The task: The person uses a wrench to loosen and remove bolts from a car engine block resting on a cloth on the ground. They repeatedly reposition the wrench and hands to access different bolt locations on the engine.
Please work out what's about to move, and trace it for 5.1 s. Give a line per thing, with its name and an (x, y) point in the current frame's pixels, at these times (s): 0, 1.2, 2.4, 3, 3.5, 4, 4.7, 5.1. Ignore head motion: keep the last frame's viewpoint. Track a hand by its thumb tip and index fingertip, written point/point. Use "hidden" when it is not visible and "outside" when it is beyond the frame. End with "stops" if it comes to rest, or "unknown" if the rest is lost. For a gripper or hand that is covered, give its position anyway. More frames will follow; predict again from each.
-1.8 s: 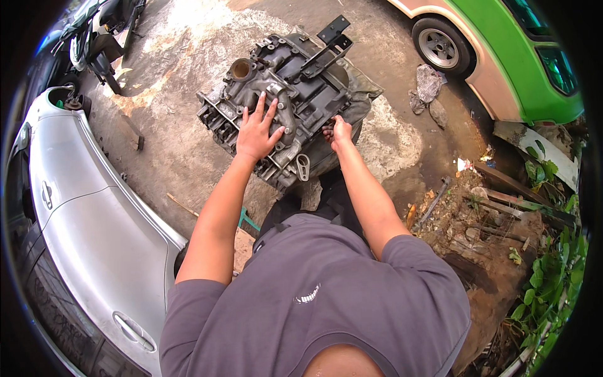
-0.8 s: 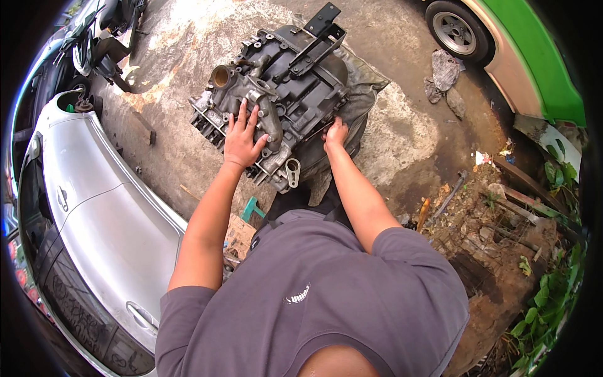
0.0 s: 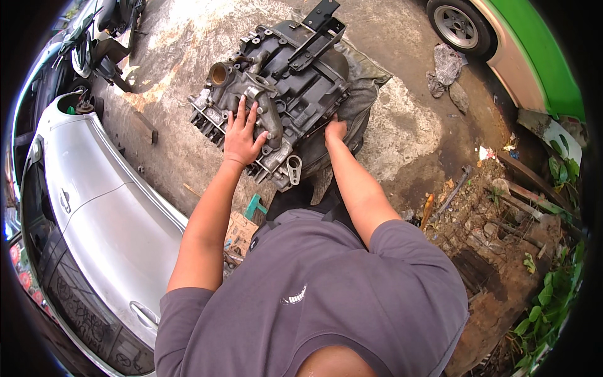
right hand: (335, 113)/(339, 122) (337, 133)/(333, 126) (327, 133)/(329, 129) (325, 128)/(327, 128) (327, 120)/(331, 114) (323, 124)/(333, 111) (324, 125)/(336, 114) (323, 124)/(338, 110)

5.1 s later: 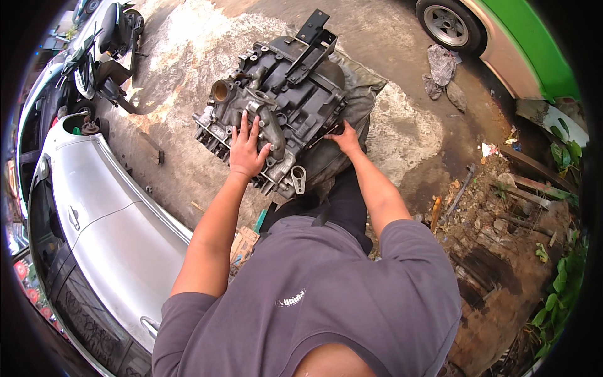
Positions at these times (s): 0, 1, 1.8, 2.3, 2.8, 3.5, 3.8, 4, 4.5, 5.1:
small metal wrench: (333, 131) hidden (320, 151) (312, 158) (311, 156) (314, 146) (328, 134) (330, 131) (326, 136) (332, 129)
right hand: (325, 134)/(339, 120) (315, 148)/(320, 138) (321, 151)/(318, 152) (313, 151)/(310, 153) (310, 146)/(308, 149) (310, 142)/(311, 144) (328, 126)/(326, 131) (332, 121)/(326, 127) (328, 124)/(326, 131) (334, 125)/(333, 128)

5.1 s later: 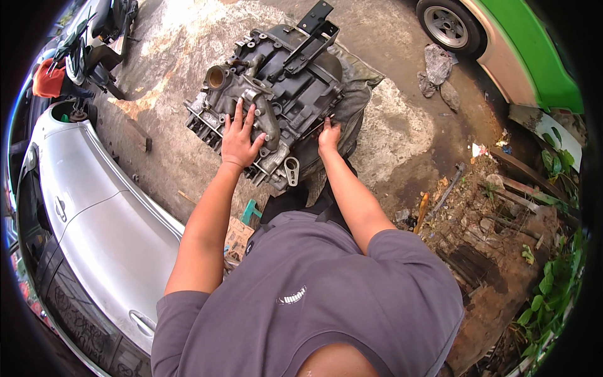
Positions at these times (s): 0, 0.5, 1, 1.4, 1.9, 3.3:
small metal wrench: (326, 121) hidden hidden hidden hidden (306, 141)
right hand: (328, 117)/(327, 121) (321, 126)/(316, 128) (310, 137)/(307, 136) (292, 149)/(296, 145) (303, 142)/(306, 138) (304, 133)/(302, 137)

